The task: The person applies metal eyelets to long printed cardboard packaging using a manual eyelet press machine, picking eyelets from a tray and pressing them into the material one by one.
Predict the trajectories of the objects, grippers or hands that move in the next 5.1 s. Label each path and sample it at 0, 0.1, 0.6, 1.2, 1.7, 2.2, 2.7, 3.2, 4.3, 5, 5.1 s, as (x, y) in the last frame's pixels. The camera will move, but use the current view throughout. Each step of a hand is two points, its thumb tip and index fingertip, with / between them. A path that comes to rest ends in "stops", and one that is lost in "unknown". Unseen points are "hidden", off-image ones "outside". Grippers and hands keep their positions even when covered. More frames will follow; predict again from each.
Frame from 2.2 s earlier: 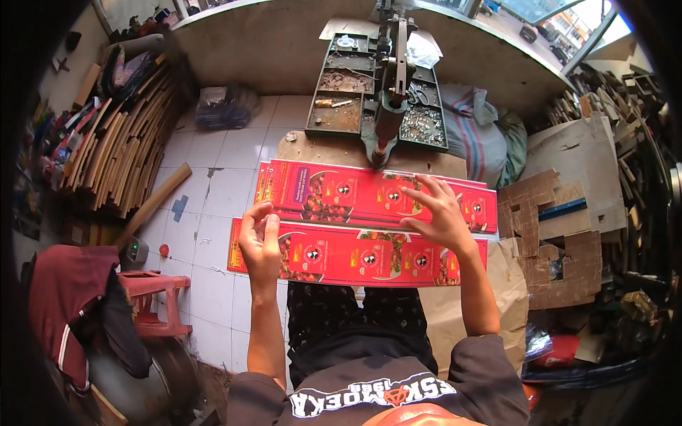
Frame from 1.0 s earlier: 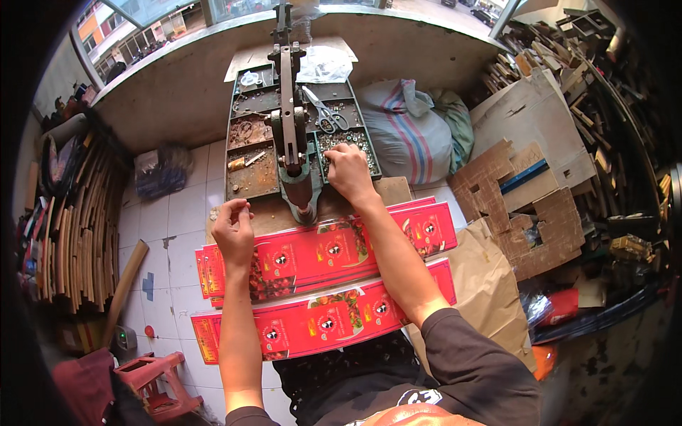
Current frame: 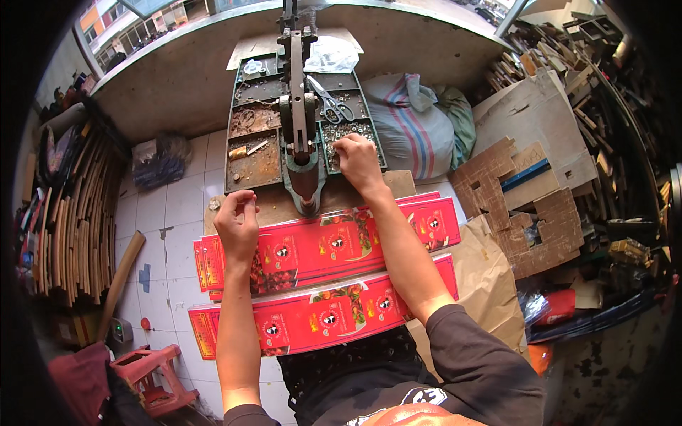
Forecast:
small metal eyelet: hidden hidden hidden hidden hidden hidden hidden (346, 134) (327, 152) (307, 199) (306, 199)
right hand: (338, 149)/(334, 147) (337, 149)/(333, 147) (346, 142)/(341, 138) (351, 143)/(344, 138) (350, 142)/(347, 137) (350, 143)/(344, 138) (351, 142)/(344, 136) (350, 133)/(349, 127) (337, 150)/(335, 140) (314, 196)/(307, 179) (313, 197)/(306, 180)

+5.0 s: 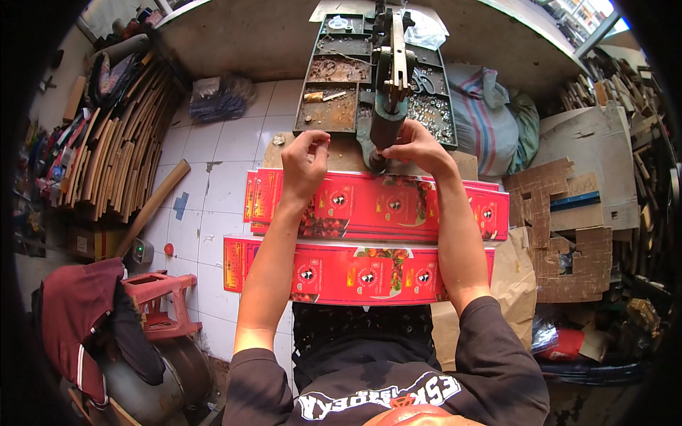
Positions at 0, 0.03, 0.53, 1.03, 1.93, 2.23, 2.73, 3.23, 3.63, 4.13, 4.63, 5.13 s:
long red printed cardboard strip with grey back: (359, 274) (359, 274) (359, 274) (359, 274) (360, 267) (361, 265) (356, 273) (348, 280) (406, 291) (410, 279) stops
right hand: (385, 153)/(381, 136) (384, 154)/(380, 136) (389, 149)/(382, 131) (457, 90)/(452, 82) (482, 257)/(499, 249) (490, 255)/(498, 245) (512, 262)/(521, 250) (550, 300)/(533, 289) (445, 315)/(448, 279) (451, 219)/(448, 211) (416, 113)/(415, 112) (440, 100)/(433, 95)

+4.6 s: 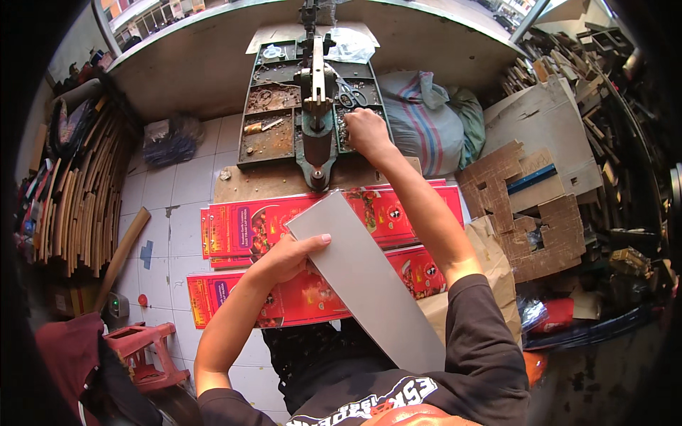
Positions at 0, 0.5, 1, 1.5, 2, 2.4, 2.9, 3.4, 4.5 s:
long red printed cardboard strip with grey back: (371, 285) (368, 284) (369, 283) (368, 274) (365, 262) (363, 259) (363, 259) (361, 258) (369, 283)
small metal eyelet: (318, 175) (318, 175) (318, 175) (318, 175) hidden hidden hidden hidden (330, 192)
left hand: (328, 239)/(333, 230) (324, 236)/(330, 228) (329, 236)/(336, 228) (319, 219)/(325, 212) (310, 217)/(317, 210) (308, 215)/(314, 209) (309, 215)/(314, 209) (309, 210)/(318, 213) (321, 230)/(329, 225)
right hand: (352, 128)/(351, 127) (371, 110)/(364, 107) (451, 196)/(442, 203) (401, 279)/(401, 253) (398, 267)/(396, 238) (397, 265)/(394, 237) (398, 265)/(394, 237) (398, 265)/(394, 238) (395, 175)/(381, 176)

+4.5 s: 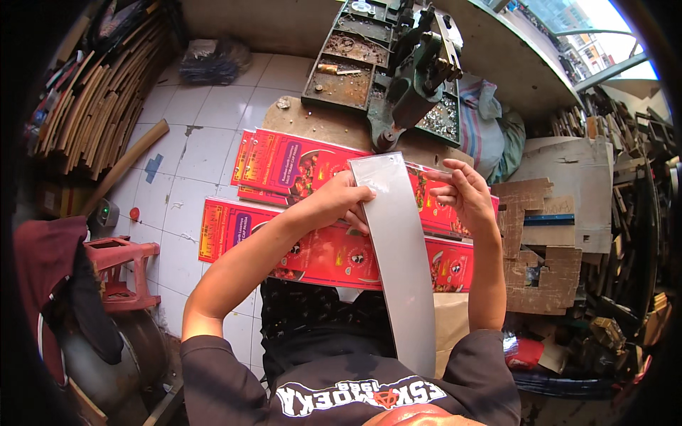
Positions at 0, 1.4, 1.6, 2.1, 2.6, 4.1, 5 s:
long red printed cardboard strip with grey back: (405, 261) (405, 259) (405, 258) (417, 256) (418, 240) (423, 245) (457, 229)
small metal eyelet: (394, 159) (393, 157) (396, 157) (418, 152) (418, 132) (424, 135) hidden
left hand: (372, 193)/(376, 190) (374, 192)/(378, 191) (378, 193)/(382, 189) (392, 187)/(393, 185) (386, 169)/(388, 164) (391, 172)/(394, 166) (327, 184)/(363, 183)
right hand: (458, 166)/(443, 162) (396, 139)/(391, 130) (423, 165)/(423, 145) (438, 255)/(449, 220) (439, 232)/(448, 201) (445, 238)/(442, 213) (465, 285)/(491, 250)

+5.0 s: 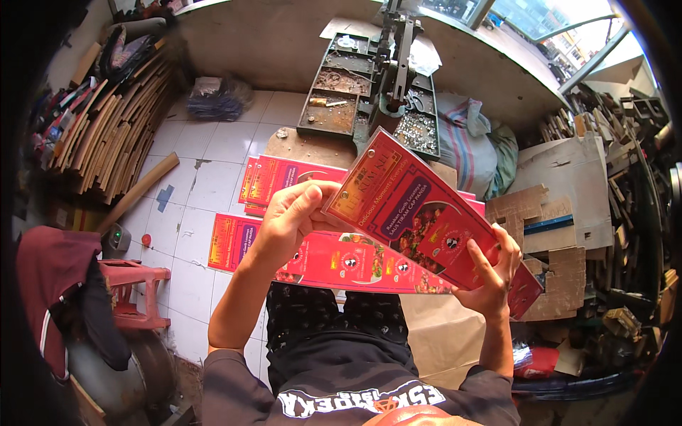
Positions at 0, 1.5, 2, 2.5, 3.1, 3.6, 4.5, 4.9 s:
long red printed cardboard strip with grey back: (439, 229) (370, 202) stops
stack of red printed strips with eyelets: (357, 194) (357, 194) (363, 202) stops
left hand: (313, 186)/(344, 187) (243, 239)/(235, 223) (249, 177)/(236, 165) (267, 168)/(249, 174) (267, 166)/(249, 169) (229, 213)/(215, 205) (244, 205)/(234, 201) (244, 204)/(233, 197)
right hand: (454, 282)/(470, 241) (385, 245)/(375, 195) (466, 217)/(491, 202) (465, 219)/(471, 219) (463, 218)/(476, 212) (464, 257)/(477, 248) (469, 255)/(471, 242) (469, 255)/(473, 245)

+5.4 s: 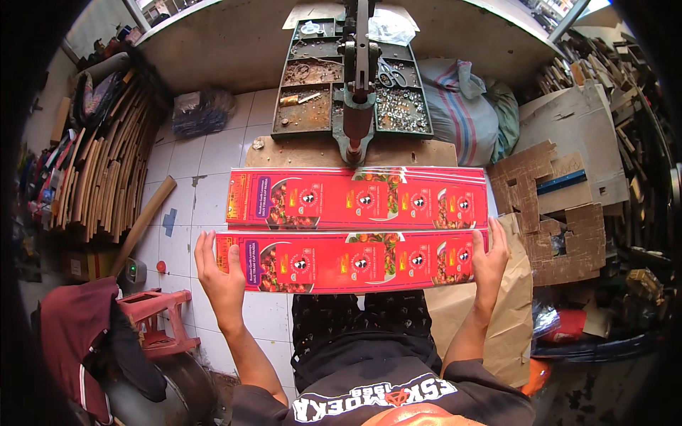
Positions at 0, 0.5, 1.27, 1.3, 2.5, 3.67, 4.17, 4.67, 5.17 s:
left hand: (232, 246)/(213, 231) (276, 229)/(262, 214) stops
right hand: (476, 231)/(491, 217) (414, 109)/(414, 103) (389, 113)/(381, 108) (389, 112)/(381, 108) (403, 98)/(399, 92) (405, 95)/(404, 93) (403, 95)/(403, 94) (405, 95)/(405, 93) (391, 96)/(390, 94)

